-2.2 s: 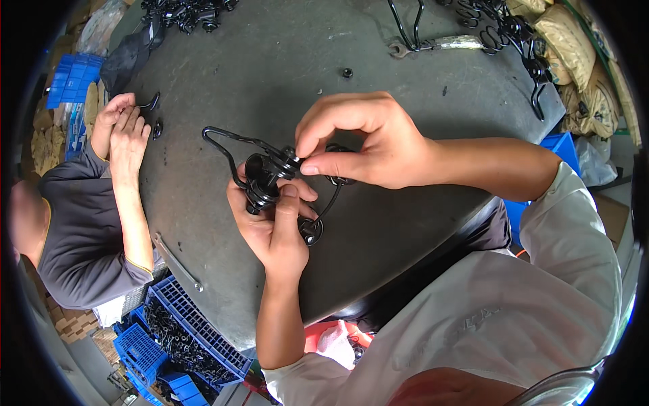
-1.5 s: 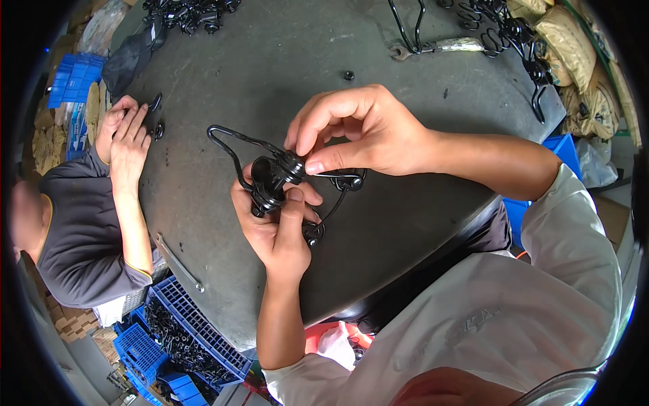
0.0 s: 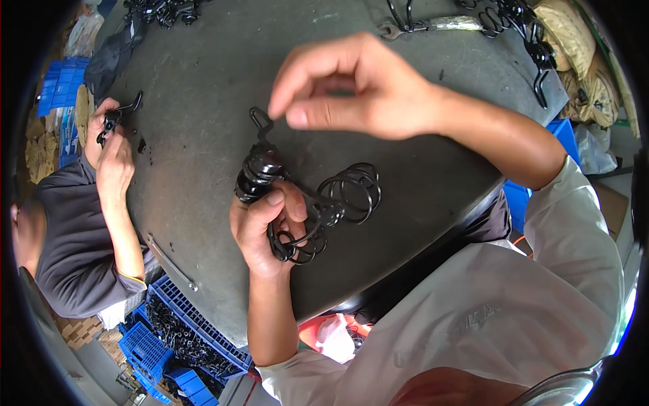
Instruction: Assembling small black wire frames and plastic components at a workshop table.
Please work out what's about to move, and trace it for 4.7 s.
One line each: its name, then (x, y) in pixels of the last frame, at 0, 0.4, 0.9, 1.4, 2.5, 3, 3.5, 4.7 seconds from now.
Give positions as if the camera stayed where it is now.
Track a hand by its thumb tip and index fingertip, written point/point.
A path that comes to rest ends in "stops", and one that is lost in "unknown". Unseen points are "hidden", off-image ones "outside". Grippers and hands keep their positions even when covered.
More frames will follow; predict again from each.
black wire spring frame with clamp: (279, 188) (275, 189) (282, 181) (289, 173) (298, 172) (296, 169) (293, 162) (292, 165)
small black nut: hidden (331, 60) (277, 154) (293, 151) (304, 148) (303, 136) stops
left hand: (267, 195)/(286, 192) (258, 195)/(277, 192) (274, 190)/(284, 164) (290, 186)/(288, 162) (302, 190)/(283, 152) (238, 171)/(298, 149) (249, 162)/(270, 174) (239, 162)/(275, 194)
right hand: (298, 117)/(282, 108) (341, 56)/(334, 43) (298, 156)/(287, 143) (311, 151)/(304, 141) (324, 150)/(314, 135) (317, 138)/(314, 128) (312, 135)/(310, 130) (311, 136)/(312, 131)

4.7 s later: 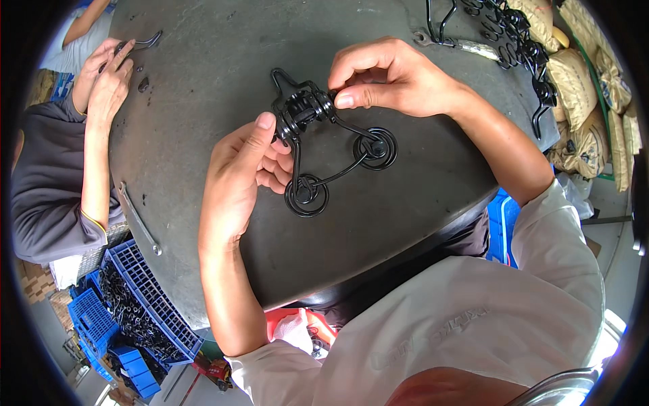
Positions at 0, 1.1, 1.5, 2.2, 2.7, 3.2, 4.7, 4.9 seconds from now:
black wire spring frame with clamp: (313, 126) (311, 125) (312, 127) (308, 129) (303, 132) (301, 133) (307, 130) (308, 129)
small black nut: (334, 96) hidden hidden (323, 104) (317, 108) (321, 101) hidden hidden
left hand: (263, 106)/(284, 153) (266, 126)/(281, 134) (265, 128)/(275, 143) (265, 131)/(274, 146) (263, 133)/(270, 148) (262, 134)/(268, 149) (269, 139)/(270, 139) (270, 137)/(270, 137)
right hand: (339, 103)/(340, 100) (328, 95)/(356, 103) (320, 85)/(340, 100) (366, 119)/(357, 105) (341, 92)/(333, 88) (333, 107)/(319, 96) (322, 93)/(334, 98) (326, 85)/(342, 92)

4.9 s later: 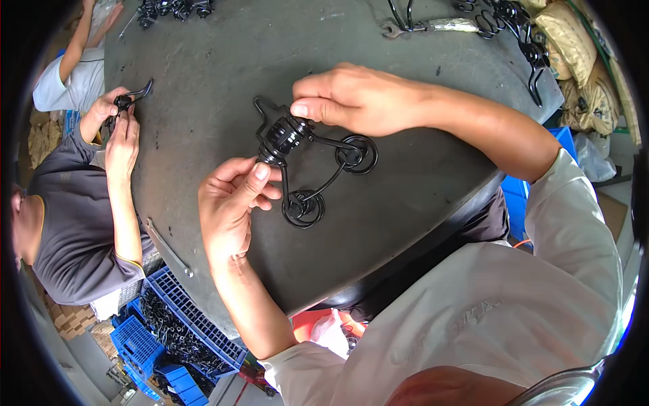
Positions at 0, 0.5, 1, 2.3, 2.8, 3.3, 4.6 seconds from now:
left hand: (262, 164)/(265, 162) (264, 162)/(268, 163) (266, 160)/(270, 165) (270, 113)/(300, 130) (289, 121)/(299, 137) (277, 122)/(295, 143) (276, 123)/(295, 144)
right hand: (296, 109)/(318, 108) (304, 114)/(325, 112) (310, 116)/(320, 110) (304, 117)/(319, 112) (300, 118)/(334, 118) (307, 124)/(309, 118) (290, 113)/(317, 118)

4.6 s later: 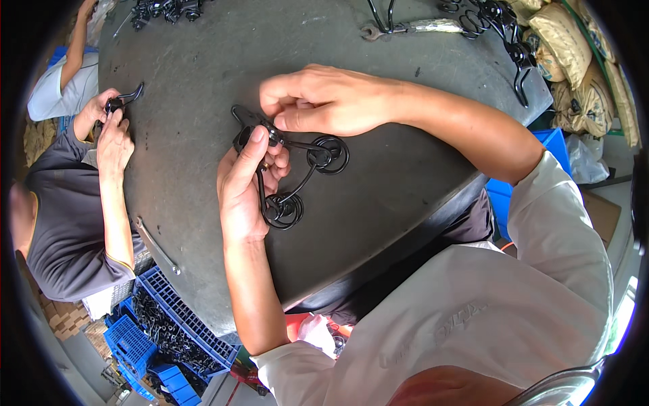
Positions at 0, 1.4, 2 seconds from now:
left hand: (255, 125)/(274, 145) (255, 121)/(274, 139) (214, 125)/(273, 129)

